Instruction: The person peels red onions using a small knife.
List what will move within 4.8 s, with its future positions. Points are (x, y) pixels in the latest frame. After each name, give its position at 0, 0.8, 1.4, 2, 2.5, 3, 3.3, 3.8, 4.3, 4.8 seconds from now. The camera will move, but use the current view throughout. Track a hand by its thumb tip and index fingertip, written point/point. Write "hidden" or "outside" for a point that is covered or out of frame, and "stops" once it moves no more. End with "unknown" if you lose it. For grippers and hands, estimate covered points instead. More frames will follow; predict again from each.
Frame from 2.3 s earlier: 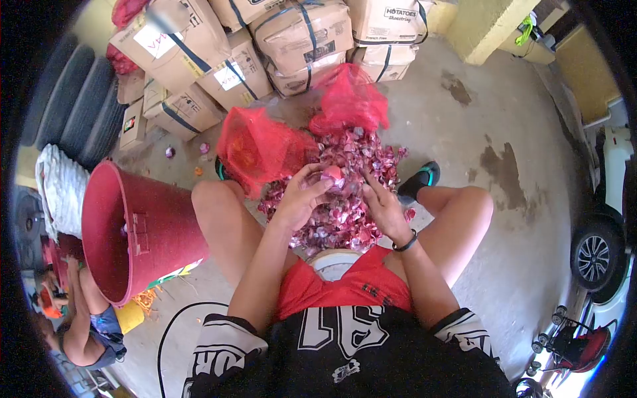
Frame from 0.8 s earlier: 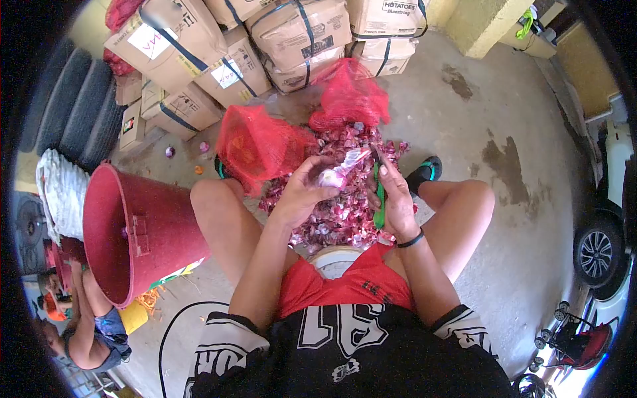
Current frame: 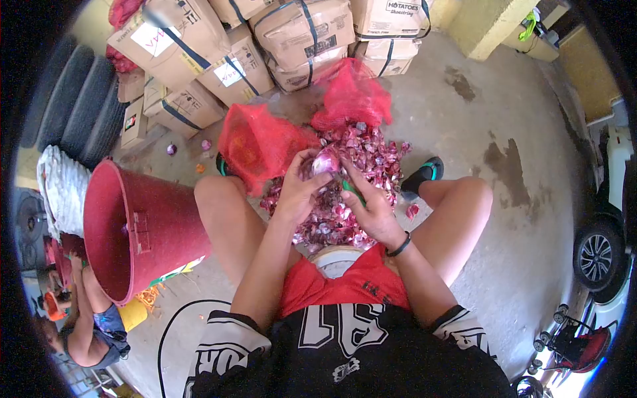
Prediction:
small green-handled knife: (345, 184) (362, 164) (361, 180) (387, 166) (372, 170) (357, 174) (379, 171) (378, 183) (365, 164) (359, 153)
red onion: (325, 164) (331, 171) (334, 172) (338, 171) (329, 170) (332, 172) (332, 172) (189, 141) hidden hidden
left hand: (330, 177)/(318, 153) (328, 178)/(324, 153) (324, 171)/(327, 155) (334, 170)/(335, 159) (314, 161)/(328, 158) (322, 168)/(329, 156) (327, 183)/(324, 153) (184, 147)/(179, 134) (258, 143)/(257, 139) (291, 163)/(291, 161)
right hand: (344, 195)/(349, 161) (361, 173)/(359, 152) (364, 172)/(353, 155) (394, 158)/(389, 138) (368, 177)/(376, 150) (357, 180)/(356, 151) (382, 165)/(378, 144) (378, 192)/(374, 175) (361, 170)/(366, 166) (355, 160)/(356, 148)

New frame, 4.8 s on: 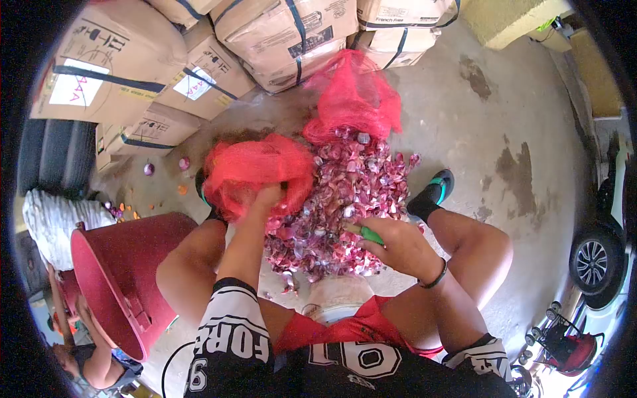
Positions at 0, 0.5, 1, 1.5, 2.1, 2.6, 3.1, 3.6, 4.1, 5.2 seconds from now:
small green-handled knife: (368, 234) (375, 237) (365, 233) (372, 266) (383, 272) (388, 267) (414, 257) (425, 256) (381, 271) (353, 292)
red onion: hidden hidden hidden (266, 233) (331, 277) (334, 275) (335, 272) (345, 275) (340, 276) (324, 288)
left hand: (281, 185)/(282, 182) (294, 182)/(291, 179) (267, 179)/(263, 173) (262, 247)/(253, 204) (345, 291)/(331, 258) (335, 287)/(330, 254) (322, 278)/(325, 248) (338, 283)/(339, 251) (330, 280)/(335, 257) (320, 291)/(322, 270)
right hand: (364, 245)/(365, 225) (371, 249)/(374, 227) (361, 246)/(362, 223) (365, 282)/(362, 246) (363, 282)/(371, 263) (377, 269)/(386, 263) (399, 257)/(406, 254) (408, 257)/(415, 250) (370, 279)/(381, 270) (350, 302)/(351, 272)

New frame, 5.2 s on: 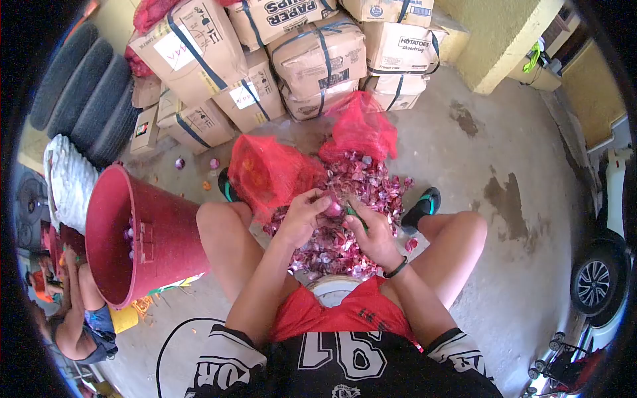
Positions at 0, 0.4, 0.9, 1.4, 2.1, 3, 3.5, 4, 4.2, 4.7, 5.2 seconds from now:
small green-handled knife: (351, 212) (353, 205) (359, 217) (389, 193) (361, 197) (377, 199) (368, 198) (379, 196) (391, 195) (358, 202) (354, 206)
red onion: (330, 206) (335, 201) (335, 192) (345, 201) (339, 185) (342, 187) (338, 186) (342, 195) (342, 194) (333, 190) (333, 198)
left hand: (327, 203)/(330, 195) (337, 207)/(336, 191) (329, 200)/(333, 177) (342, 214)/(343, 187) (337, 185)/(331, 174) (339, 190)/(335, 170) (339, 191)/(336, 171) (339, 199)/(340, 177) (338, 200)/(339, 176) (337, 197)/(326, 176) (338, 204)/(331, 188)
right hand: (349, 218)/(351, 198) (356, 209)/(351, 195) (365, 208)/(351, 196) (392, 184)/(378, 178) (359, 204)/(369, 176) (376, 195)/(374, 173) (366, 207)/(365, 182) (378, 197)/(377, 174) (393, 190)/(392, 169) (358, 209)/(364, 182) (354, 215)/(359, 189)

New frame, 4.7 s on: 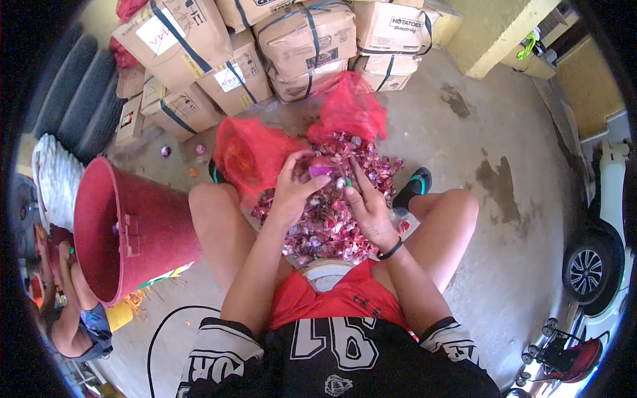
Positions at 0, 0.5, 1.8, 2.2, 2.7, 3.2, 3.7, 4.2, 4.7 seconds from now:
small green-handled knife: (348, 182) (344, 186) (342, 194) (348, 186) (371, 179) (379, 179) (400, 174) (365, 186) (374, 180)
red onion: (321, 169) (322, 178) (319, 174) (326, 176) (329, 177) (336, 183) (326, 171) (324, 172) (336, 184)
left hand: (326, 177)/(314, 155) (327, 184)/(319, 168) (322, 180)/(314, 163) (324, 178)/(322, 163) (326, 181)/(325, 158) (339, 195)/(333, 167) (314, 171)/(319, 155) (309, 172)/(318, 158) (328, 182)/(334, 166)
right hand: (348, 189)/(355, 161) (344, 196)/(350, 168) (341, 204)/(343, 173) (349, 194)/(351, 173) (369, 184)/(369, 165) (362, 178)/(364, 182) (384, 169)/(383, 170) (359, 192)/(363, 170) (356, 180)/(356, 183)

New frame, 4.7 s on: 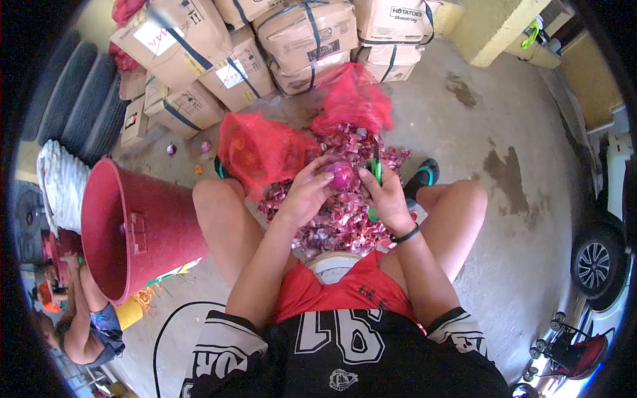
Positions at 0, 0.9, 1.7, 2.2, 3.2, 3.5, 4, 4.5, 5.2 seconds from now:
small green-handled knife: (377, 170) (369, 164) (364, 166) (347, 164) (361, 184) (352, 176) (357, 182) (366, 186) (397, 175)
red onion: hidden hidden hidden (241, 137) (336, 161) (334, 163) (336, 171) (340, 169) (336, 166)
left hand: (331, 173)/(337, 157) (226, 141)/(228, 138) (291, 178)/(288, 171) (246, 132)/(238, 128) (335, 172)/(326, 147) (338, 179)/(331, 149) (322, 166)/(335, 159) (331, 166)/(334, 153) (330, 173)/(326, 151)
right hand: (359, 171)/(359, 174) (356, 166)/(368, 166) (357, 171)/(361, 161) (348, 173)/(342, 152) (361, 177)/(357, 158) (351, 185)/(353, 160) (356, 190)/(355, 167) (366, 181)/(354, 166) (397, 159)/(392, 148)

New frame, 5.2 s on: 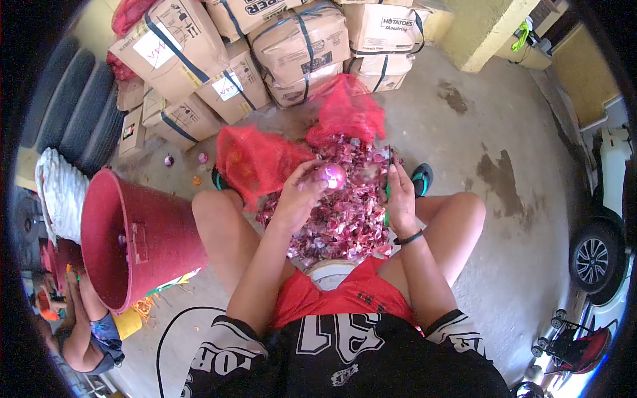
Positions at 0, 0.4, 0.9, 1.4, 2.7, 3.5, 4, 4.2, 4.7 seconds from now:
small green-handled knife: (389, 183) (357, 184) (349, 179) (382, 183) (368, 183) (343, 183) (359, 190) (347, 192) (385, 188)
right hand: (389, 168)/(384, 157) (356, 192)/(359, 173) (350, 189)/(350, 163) (382, 175)/(375, 154) (366, 180)/(360, 158) (342, 191)/(349, 160) (360, 183)/(350, 163) (352, 197)/(341, 176) (386, 171)/(381, 154)

